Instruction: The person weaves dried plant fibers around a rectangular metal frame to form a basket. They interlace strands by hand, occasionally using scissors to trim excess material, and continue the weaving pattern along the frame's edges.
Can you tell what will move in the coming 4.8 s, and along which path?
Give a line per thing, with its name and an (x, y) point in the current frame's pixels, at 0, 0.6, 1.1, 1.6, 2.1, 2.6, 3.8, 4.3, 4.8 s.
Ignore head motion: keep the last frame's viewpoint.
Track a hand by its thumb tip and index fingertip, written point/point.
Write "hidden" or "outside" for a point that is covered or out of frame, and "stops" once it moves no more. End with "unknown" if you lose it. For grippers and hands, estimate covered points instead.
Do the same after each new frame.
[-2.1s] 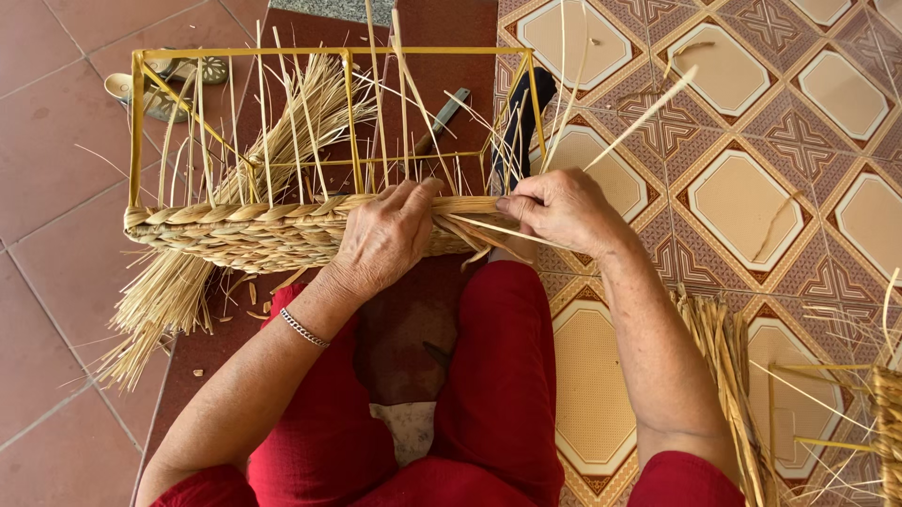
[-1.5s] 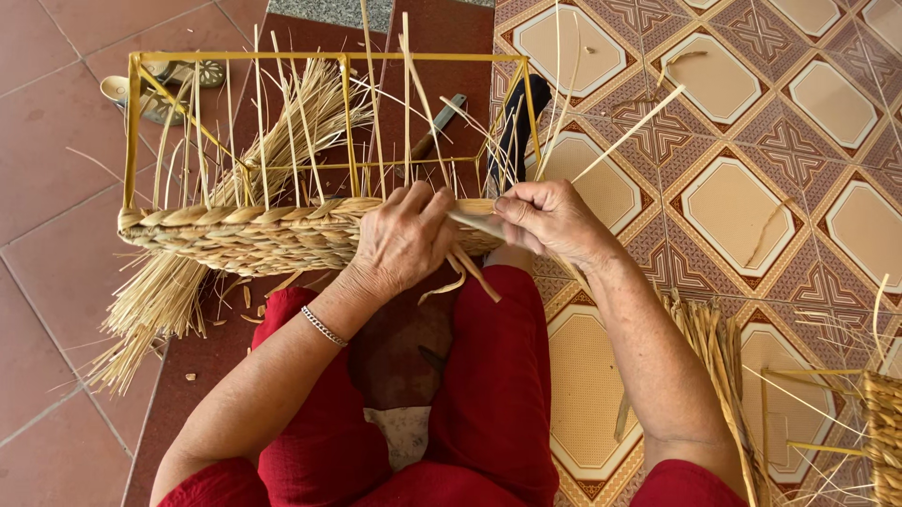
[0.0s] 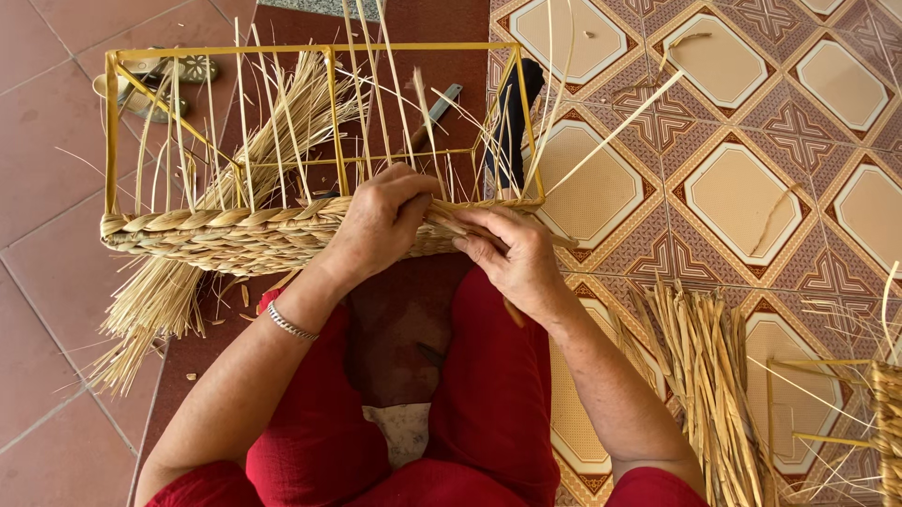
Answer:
partly woven basket on yellow metal frame: (318, 169) (315, 166) (314, 167) (328, 156) (403, 159) (413, 152) (308, 153) (309, 163) (308, 163)
single dried fiber strand: hidden hidden hidden hidden hidden (636, 379) (583, 325) (583, 284) (585, 254)
left hand: (425, 197)/(439, 187) (450, 241)/(448, 216) (440, 209)/(434, 202) (450, 186)/(443, 180) (399, 174)/(397, 166) (410, 168)/(407, 160) (480, 276)/(482, 265) (429, 198)/(427, 191) (429, 207)/(426, 206)
right hand: (458, 242)/(455, 216) (465, 212)/(479, 217) (464, 199)/(483, 205) (464, 202)/(484, 211) (574, 260)/(574, 266) (596, 302)/(603, 303) (491, 283)/(495, 262) (473, 206)/(475, 200) (446, 196)/(457, 199)

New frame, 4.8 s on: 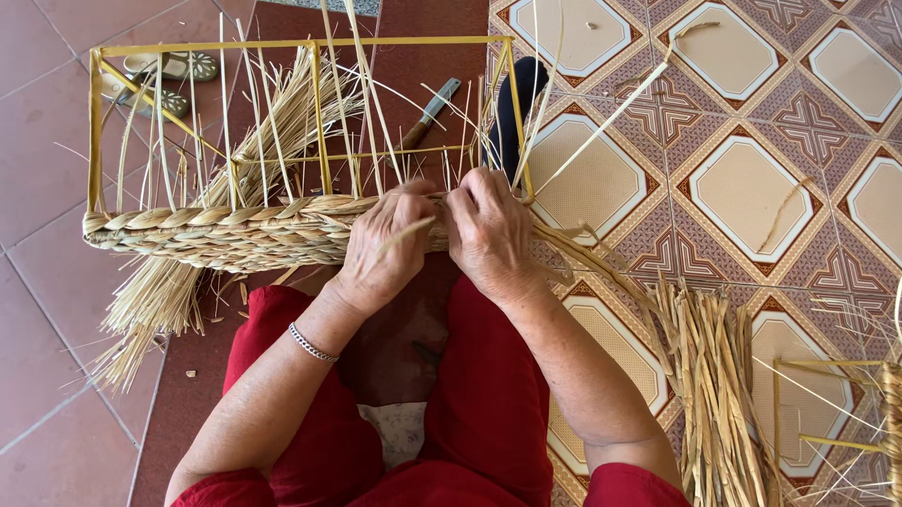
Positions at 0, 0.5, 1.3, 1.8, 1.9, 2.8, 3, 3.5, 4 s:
single dried fiber strand: (585, 256) (585, 238) (649, 293) (571, 268) (543, 254) (583, 316) (576, 300) (654, 304) (718, 246)
left hand: (425, 209)/(422, 208) (425, 185)/(430, 164) (450, 236)/(469, 186) (448, 205)/(450, 197) (446, 217)/(454, 204) (459, 185)/(463, 174) (458, 186)/(469, 175) (472, 233)/(479, 200) (478, 216)/(480, 174)
right hand: (444, 198)/(455, 201) (471, 240)/(483, 228) (484, 202)/(491, 209) (480, 201)/(496, 192) (473, 198)/(500, 191) (490, 227)/(501, 211) (478, 248)/(494, 213) (511, 201)/(502, 182) (503, 214)/(511, 219)

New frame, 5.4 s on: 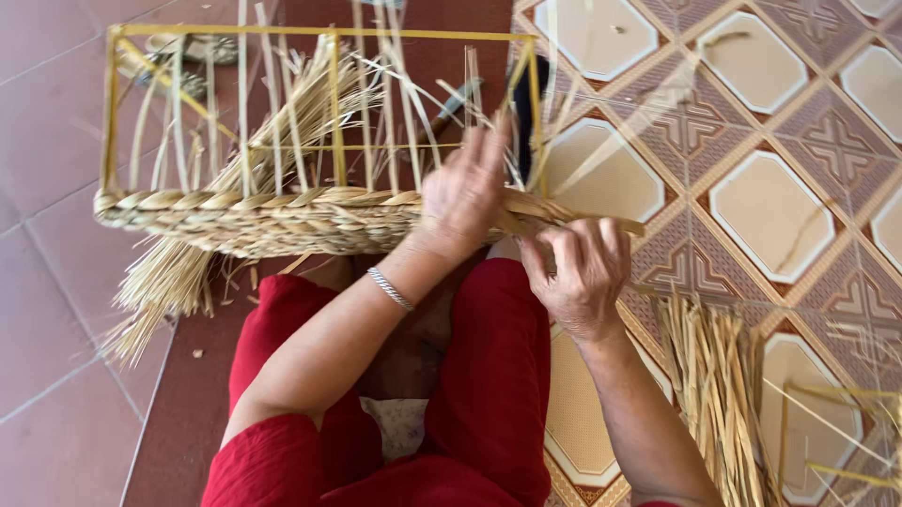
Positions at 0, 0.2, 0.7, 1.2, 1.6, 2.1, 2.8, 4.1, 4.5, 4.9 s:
partly woven basket on yellow metal frame: (321, 155) (334, 151) (319, 156) (323, 154) (319, 152) (334, 147) (306, 155) (362, 156) (339, 166) (318, 161)
dark metal scissors: (433, 351) (433, 351) (433, 351) (433, 351) (433, 351) (433, 351) (433, 351) (433, 351) (507, 369) (610, 393)
left hand: (489, 173)/(497, 117) (520, 203)/(520, 184) (505, 241)/(535, 200) (498, 208)/(534, 187) (513, 209)/(513, 203) (539, 187)/(516, 113) (341, 236)/(329, 199) (334, 207)/(323, 191) (342, 232)/(331, 199) (340, 235)/(342, 233)
right hand: (523, 231)/(550, 240) (529, 234)/(542, 235) (533, 213)/(544, 201) (576, 202)/(586, 216) (525, 189)/(553, 193) (553, 200)/(583, 187) (381, 230)/(371, 206) (533, 385)/(534, 373) (548, 387)/(550, 372) (608, 395)/(634, 381)

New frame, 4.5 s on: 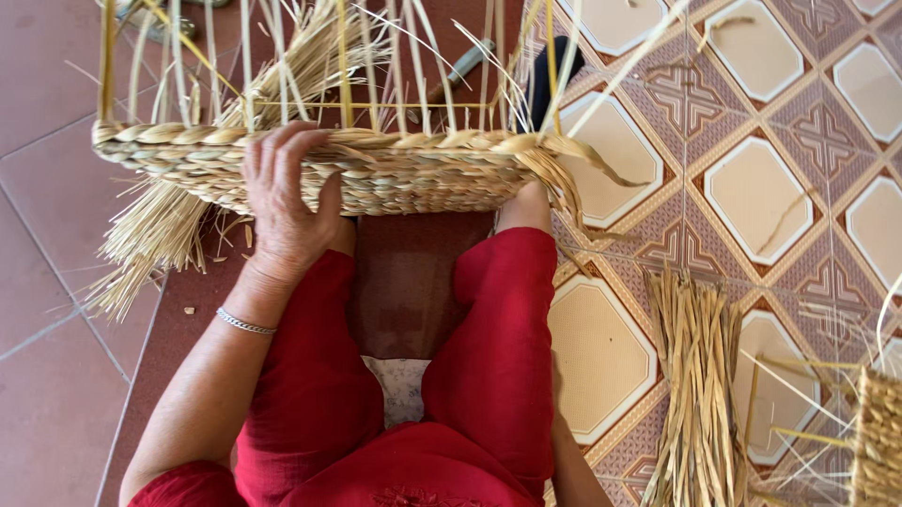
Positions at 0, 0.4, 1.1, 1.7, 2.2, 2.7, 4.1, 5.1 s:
partly woven basket on yellow metal frame: (331, 99) (308, 91) (320, 93) (315, 91) (310, 87) (295, 77) (328, 65) (315, 70)
dark metal scissors: (495, 333) (601, 356) (434, 241) (353, 217) (351, 205) (417, 271) (422, 296) (422, 296)
left hand: (332, 174)/(322, 134) (330, 177)/(333, 175) (331, 185)/(337, 194) (321, 201)/(327, 208) (328, 213)/(331, 224) (328, 166)/(308, 122) (514, 122)/(503, 120) (527, 144)/(525, 114)
right hand: (534, 352)/(537, 338) (594, 360)/(620, 348) (446, 273)/(425, 232) (408, 204)/(350, 232) (387, 199)/(351, 224) (406, 285)/(413, 273) (505, 166)/(538, 139) (543, 138)/(549, 136)

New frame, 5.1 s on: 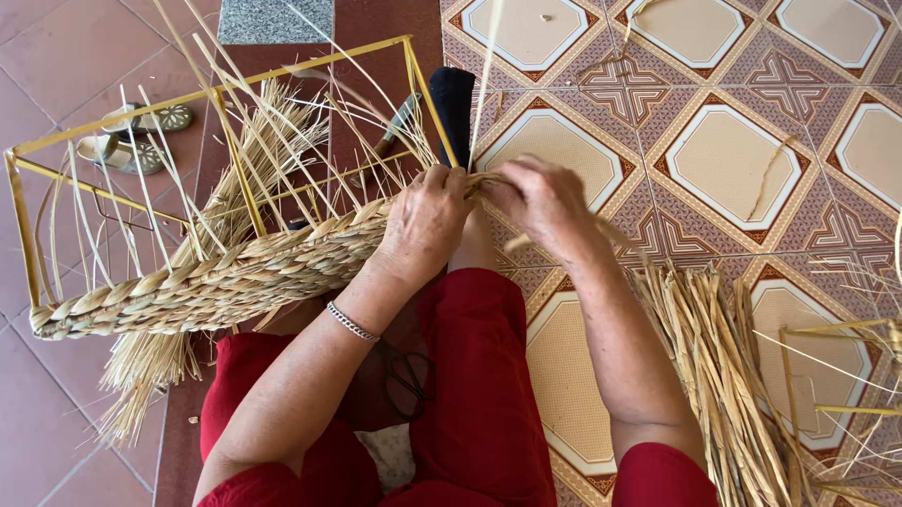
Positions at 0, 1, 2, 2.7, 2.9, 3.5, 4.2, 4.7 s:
partly woven basket on yellow metal frame: (242, 200) (244, 204) (245, 203) (246, 202) (241, 203) (248, 216) (230, 195) (173, 245)
left hand: (471, 200)/(459, 173) (435, 178)/(412, 130) (481, 223)/(450, 201) (450, 212)/(448, 195) (450, 215)/(454, 196) (475, 185)/(467, 197) (119, 146)/(132, 168) (44, 374)/(37, 365)
right hand: (486, 188)/(492, 184) (467, 166)/(470, 174) (459, 164)/(437, 137) (471, 155)/(468, 166) (501, 161)/(490, 165) (589, 183)/(574, 198) (390, 168)/(398, 148) (282, 257)/(283, 219)

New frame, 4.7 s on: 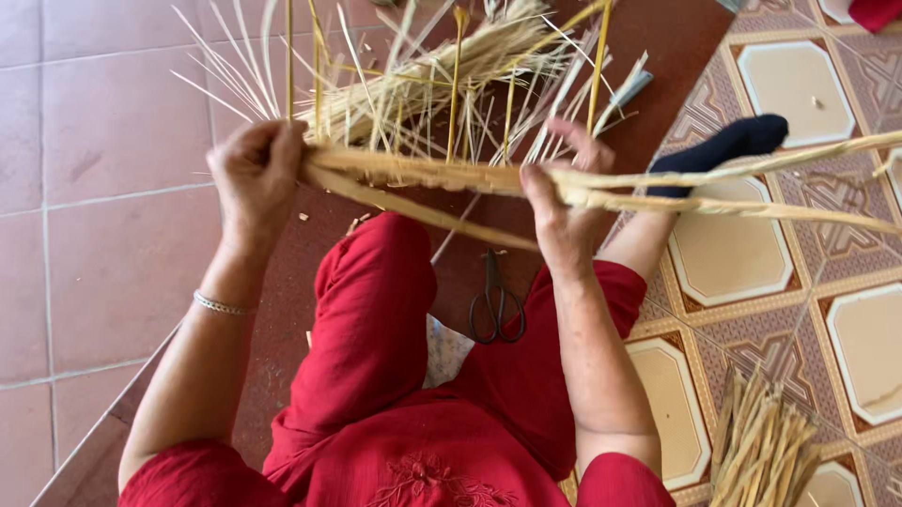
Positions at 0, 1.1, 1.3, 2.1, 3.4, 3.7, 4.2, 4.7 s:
partly woven basket on yellow metal frame: (444, 92) (435, 136) (441, 136) (433, 127) (436, 127) (438, 124) (425, 127) (421, 127)
left hand: (295, 124)/(294, 114) (337, 225)/(333, 204) (348, 218)/(347, 191) (338, 232)/(337, 204) (367, 221)/(342, 186) (368, 227)/(374, 216) (394, 214)/(380, 225) (358, 242)/(378, 223)
right hand: (526, 163)/(551, 132) (526, 265)/(520, 271) (516, 304)/(512, 309) (370, 235)/(355, 208) (395, 240)/(418, 247) (384, 278)/(410, 255) (398, 274)/(401, 256) (395, 198)/(384, 172)

